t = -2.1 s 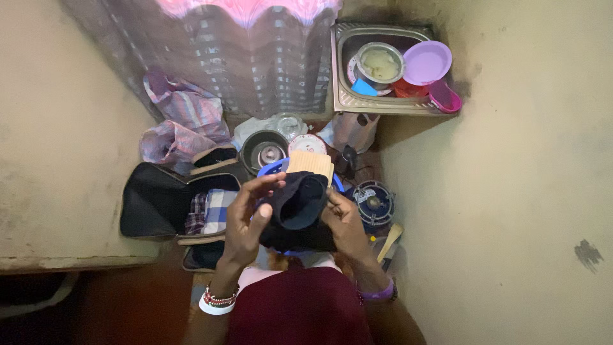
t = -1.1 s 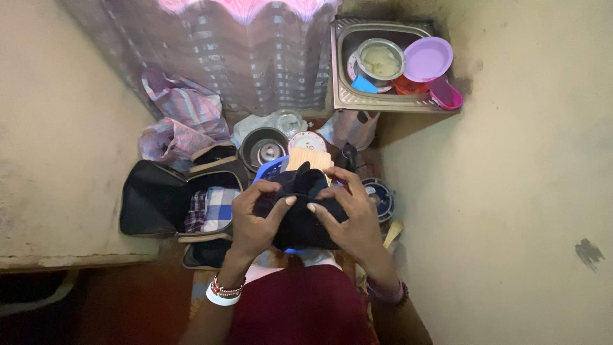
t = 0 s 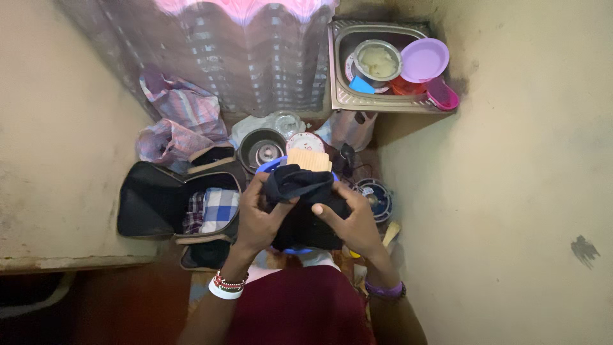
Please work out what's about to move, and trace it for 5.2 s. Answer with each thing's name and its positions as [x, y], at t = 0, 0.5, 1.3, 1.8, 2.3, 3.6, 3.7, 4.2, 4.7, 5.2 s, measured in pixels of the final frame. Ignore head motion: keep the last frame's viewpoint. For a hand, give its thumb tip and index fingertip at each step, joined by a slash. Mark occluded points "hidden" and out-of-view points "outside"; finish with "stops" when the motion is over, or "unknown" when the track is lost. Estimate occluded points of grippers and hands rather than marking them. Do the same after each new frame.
black garment: [303, 207] [303, 202] [310, 195] [311, 198] [309, 204] [311, 209] [309, 204] [304, 193] [306, 210] [313, 195]
left hand: [295, 197]/[285, 186] [275, 190]/[279, 167] [291, 198]/[285, 196] [272, 194]/[275, 196] [286, 196]/[290, 190] [303, 208]/[306, 201] [296, 201]/[301, 191] [305, 204]/[294, 177] [297, 218]/[289, 182] [270, 196]/[263, 187]
right hand: [314, 208]/[317, 190] [332, 189]/[331, 189] [338, 188]/[343, 186] [343, 186]/[348, 181] [332, 192]/[333, 183] [338, 184]/[332, 177] [333, 191]/[329, 172] [314, 199]/[321, 188] [336, 195]/[325, 193] [359, 184]/[335, 180]

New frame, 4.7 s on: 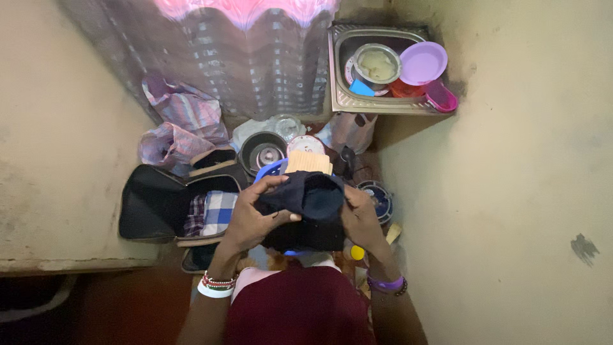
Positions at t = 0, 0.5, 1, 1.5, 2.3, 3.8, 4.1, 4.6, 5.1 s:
black garment: [306, 211] [312, 197] [326, 191] [327, 192] [298, 210] [290, 208] [292, 205] [290, 201] [299, 203]
left hand: [297, 219]/[289, 183] [270, 198]/[263, 189] [289, 200]/[284, 193] [263, 199]/[266, 198] [259, 192]/[269, 193] [233, 176]/[245, 171] [248, 181]/[258, 181] [227, 180]/[240, 175] [238, 181]/[249, 179]
right hand: [335, 196]/[324, 194] [358, 185]/[334, 182] [369, 179]/[342, 173] [388, 173]/[367, 170] [340, 196]/[327, 189] [334, 206]/[318, 204] [306, 212]/[301, 202] [332, 198]/[334, 196] [353, 181]/[352, 180]

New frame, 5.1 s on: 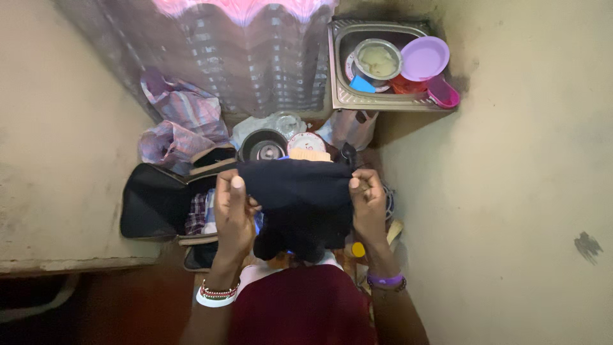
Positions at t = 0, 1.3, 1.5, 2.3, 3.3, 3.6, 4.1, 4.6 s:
black garment: [298, 203] [286, 192] [288, 194] [316, 212] [298, 197] [316, 212] [300, 210] [298, 223]
left hand: [236, 181]/[247, 180] [211, 177]/[223, 174] [209, 175]/[220, 171] [286, 216]/[293, 211] [259, 195]/[255, 164] [303, 222]/[283, 181] [288, 204]/[286, 193] [282, 188]/[267, 177]
right hand: [352, 180]/[351, 179] [335, 194]/[335, 199] [343, 193]/[344, 197] [359, 186]/[361, 183] [331, 200]/[323, 202] [344, 192]/[332, 200] [313, 224]/[313, 219] [332, 204]/[323, 213]

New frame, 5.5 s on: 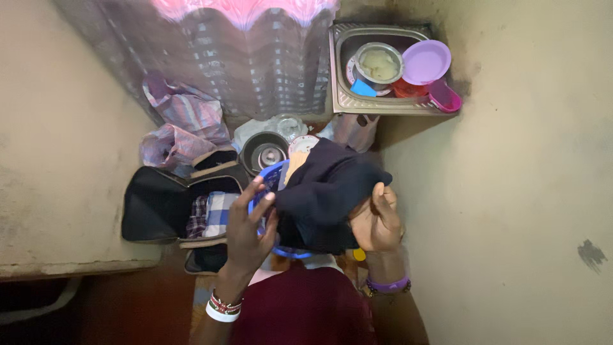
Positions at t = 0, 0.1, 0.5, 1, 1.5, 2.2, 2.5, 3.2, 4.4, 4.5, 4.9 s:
black garment: [328, 194] [328, 195] [329, 200] [313, 204] [293, 218] [293, 204] [295, 206] [313, 205] [278, 203] [284, 203] [300, 214]
left hand: [276, 211]/[270, 192] [275, 209]/[274, 190] [294, 233]/[291, 208] [308, 232]/[304, 216] [279, 208]/[283, 187] [187, 174]/[184, 164] [190, 189]/[191, 166] [222, 198]/[231, 193] [221, 187]/[238, 171] [246, 200]/[250, 176] [284, 211]/[279, 197]
right hand: [381, 187]/[358, 180] [384, 185]/[367, 189] [388, 182]/[372, 172] [353, 192]/[336, 165] [295, 237]/[300, 197] [410, 189]/[413, 182] [421, 178]/[424, 175] [446, 156]/[441, 151] [332, 202]/[327, 205] [333, 195]/[328, 198] [328, 198]/[325, 197]

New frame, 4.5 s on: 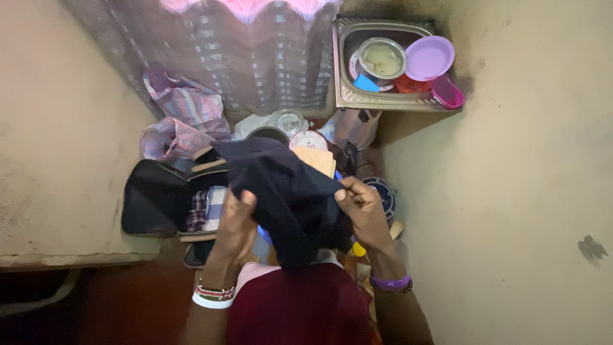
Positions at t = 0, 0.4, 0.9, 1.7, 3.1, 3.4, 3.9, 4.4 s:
black garment: [287, 198] [303, 210] [313, 198] [296, 215] [293, 206] [302, 210] [298, 206] [304, 218]
left hand: [249, 194]/[253, 171] [286, 206]/[281, 192] [273, 203]/[282, 200] [272, 196]/[281, 179] [277, 204]/[270, 187] [268, 196]/[253, 204] [314, 215]/[299, 202] [293, 201]/[289, 193]
right hand: [337, 191]/[331, 194] [332, 193]/[329, 193] [373, 167]/[365, 163] [326, 206]/[321, 201] [329, 206]/[328, 203] [367, 193]/[362, 194] [324, 198]/[322, 201] [310, 209]/[315, 209]

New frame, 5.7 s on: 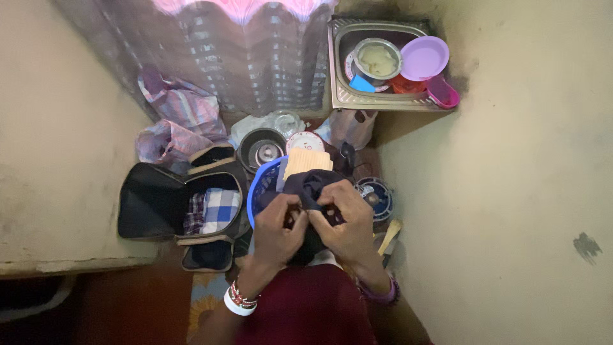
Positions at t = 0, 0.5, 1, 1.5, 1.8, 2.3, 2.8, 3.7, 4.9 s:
black garment: [305, 203] [306, 221] [299, 213] [300, 216] [300, 217] [306, 211] [304, 220] [303, 215] [304, 212]
left hand: [306, 210]/[299, 203] [300, 199]/[301, 190] [279, 194]/[280, 185] [284, 198]/[284, 189] [287, 199]/[287, 189] [284, 196]/[277, 179] [297, 200]/[292, 192] [296, 207]/[293, 201] [272, 193]/[268, 187]
right hand: [312, 208]/[323, 200] [308, 209]/[314, 201] [306, 215]/[315, 201] [313, 213]/[306, 197] [309, 213]/[311, 203] [329, 195]/[331, 187] [319, 205]/[318, 196] [309, 222]/[311, 205] [329, 193]/[335, 191]

